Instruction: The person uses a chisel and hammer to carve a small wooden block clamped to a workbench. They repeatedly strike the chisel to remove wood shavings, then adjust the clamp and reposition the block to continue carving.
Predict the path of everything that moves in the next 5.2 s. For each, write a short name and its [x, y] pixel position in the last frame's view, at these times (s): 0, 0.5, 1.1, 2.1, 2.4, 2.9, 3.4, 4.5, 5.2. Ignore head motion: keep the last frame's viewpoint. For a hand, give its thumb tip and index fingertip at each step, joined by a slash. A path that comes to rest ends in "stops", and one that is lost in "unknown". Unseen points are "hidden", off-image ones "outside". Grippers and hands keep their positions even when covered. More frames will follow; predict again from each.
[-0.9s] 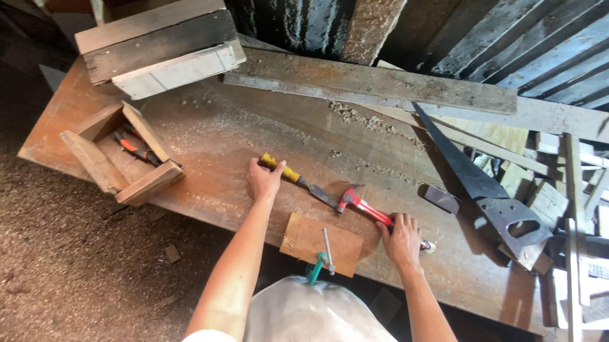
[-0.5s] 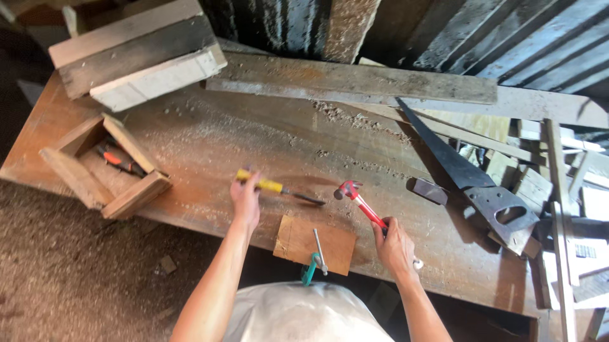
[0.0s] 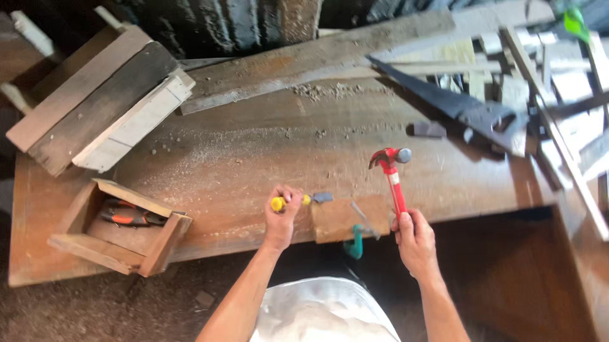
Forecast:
yellow-handled chisel: [302, 199] [291, 215] [320, 201] [361, 205] [365, 202] [368, 195] [368, 190] [365, 191] [361, 189]
red claw hammer: [397, 193] [379, 244] [387, 239] [404, 217] [417, 228] [422, 235] [428, 235] [466, 189] [464, 193]
left hand: [298, 199]/[289, 202] [273, 206]/[272, 200] [324, 176]/[332, 174] [376, 189]/[375, 193] [385, 186]/[384, 190] [392, 180]/[387, 182] [394, 171]/[393, 172] [392, 180]/[385, 177] [388, 176]/[384, 169]
right hand: [404, 217]/[396, 218] [370, 271]/[385, 262] [380, 262]/[395, 254] [385, 231]/[396, 226] [394, 240]/[404, 237] [405, 250]/[414, 246] [415, 249]/[418, 245] [472, 207]/[467, 210] [470, 210]/[466, 213]

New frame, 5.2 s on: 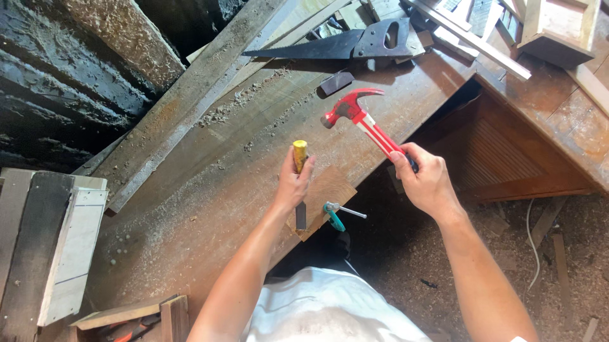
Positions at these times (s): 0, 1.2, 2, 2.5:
red claw hammer: [380, 138] [362, 124] [359, 136] [357, 134]
right hand: [392, 151]/[394, 153] [373, 142]/[379, 135] [376, 143]/[384, 140] [377, 137]/[381, 134]

